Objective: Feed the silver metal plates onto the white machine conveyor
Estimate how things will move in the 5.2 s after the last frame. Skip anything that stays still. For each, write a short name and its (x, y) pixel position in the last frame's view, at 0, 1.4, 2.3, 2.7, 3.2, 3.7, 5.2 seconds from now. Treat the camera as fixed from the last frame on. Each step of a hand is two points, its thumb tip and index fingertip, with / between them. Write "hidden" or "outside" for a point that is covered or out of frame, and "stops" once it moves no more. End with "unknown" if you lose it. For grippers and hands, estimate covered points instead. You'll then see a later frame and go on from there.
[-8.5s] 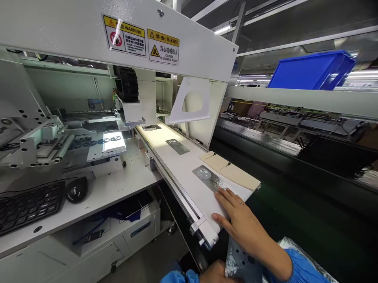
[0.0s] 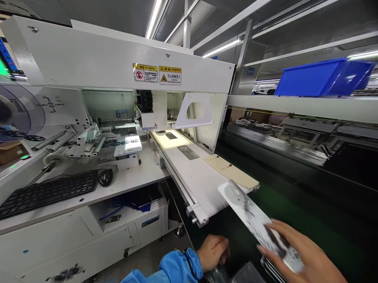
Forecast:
silver metal plate: (259, 224) (215, 178) (212, 174) (205, 170) stops
bunch of silver metal plates: hidden hidden hidden outside outside outside (234, 253)
left hand: (228, 236)/(227, 256) (225, 232)/(225, 254) (226, 233)/(226, 254) (228, 240)/(226, 257) outside outside (239, 269)/(244, 252)
right hand: (254, 232)/(257, 218) (202, 194)/(212, 184) (205, 196)/(214, 184) outside outside outside (251, 248)/(241, 248)

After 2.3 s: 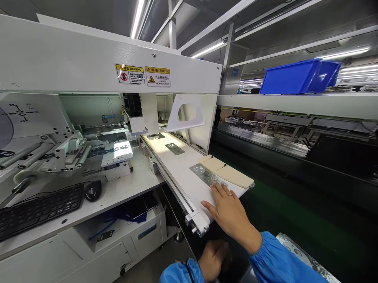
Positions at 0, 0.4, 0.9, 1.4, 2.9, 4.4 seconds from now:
bunch of silver metal plates: hidden outside outside outside (239, 264) (244, 249)
left hand: (227, 239)/(229, 262) (230, 246)/(229, 264) outside outside (245, 280)/(247, 258) (241, 269)/(244, 254)
right hand: (203, 202)/(211, 188) outside outside outside (255, 257)/(245, 257) (249, 235)/(251, 240)

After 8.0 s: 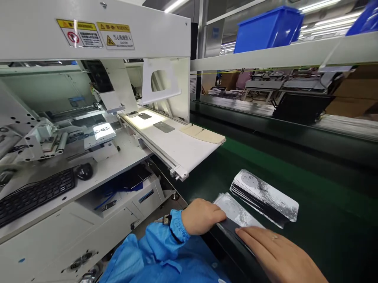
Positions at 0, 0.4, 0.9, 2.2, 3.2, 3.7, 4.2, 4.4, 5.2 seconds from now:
bunch of silver metal plates: (235, 236) (244, 184) (230, 186) (236, 179) (224, 188) (206, 200) (199, 192) (202, 194) (202, 194)
silver metal plate: hidden hidden hidden (258, 176) (238, 183) (199, 145) (208, 140) (203, 147) (195, 145)
left hand: (222, 218)/(228, 222) (215, 203)/(208, 183) (225, 186)/(230, 182) (225, 182)/(224, 179) (223, 184)/(224, 181) (202, 194)/(205, 188) (197, 185)/(199, 183) (198, 189)/(201, 185) (198, 188)/(202, 184)

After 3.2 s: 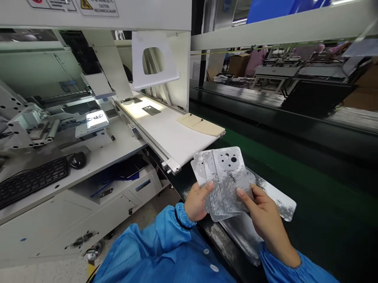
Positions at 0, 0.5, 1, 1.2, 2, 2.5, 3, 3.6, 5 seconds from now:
bunch of silver metal plates: (217, 184) (198, 195) (192, 187) (195, 189) (196, 188) (195, 188) stops
silver metal plate: (233, 180) (194, 137) (204, 131) (198, 139) (190, 137) (188, 134) (187, 133) (185, 132) (181, 129)
left hand: (215, 181)/(218, 177) (194, 189)/(198, 182) (190, 179)/(192, 177) (191, 183)/(195, 178) stops
right hand: (238, 188)/(237, 182) (196, 140)/(202, 133) (210, 128)/(212, 125) (204, 140)/(205, 137) (205, 150)/(190, 146) (204, 156)/(189, 144) (202, 156)/(188, 143) (191, 154)/(185, 141) (177, 149)/(181, 137)

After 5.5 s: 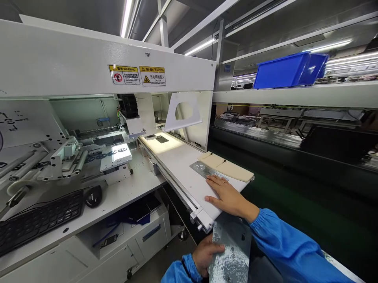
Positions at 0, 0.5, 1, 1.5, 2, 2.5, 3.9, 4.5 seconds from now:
bunch of silver metal plates: (230, 253) (231, 253) (231, 253) (241, 260) (269, 270) (270, 268) (268, 267) (254, 270)
silver metal plate: hidden hidden hidden hidden (278, 272) (279, 273) (273, 264) (278, 261)
left hand: (227, 249)/(229, 238) (227, 248)/(230, 239) (226, 248)/(229, 237) (236, 252)/(235, 238) (257, 255)/(253, 241) (262, 257)/(254, 239) (271, 272)/(272, 260) outside/(263, 257)
right hand: (204, 198)/(205, 180) (206, 199)/(207, 180) (212, 200)/(212, 181) (270, 255)/(268, 258) (278, 265)/(279, 268) (285, 271)/(283, 273) outside/(272, 256) outside/(279, 255)

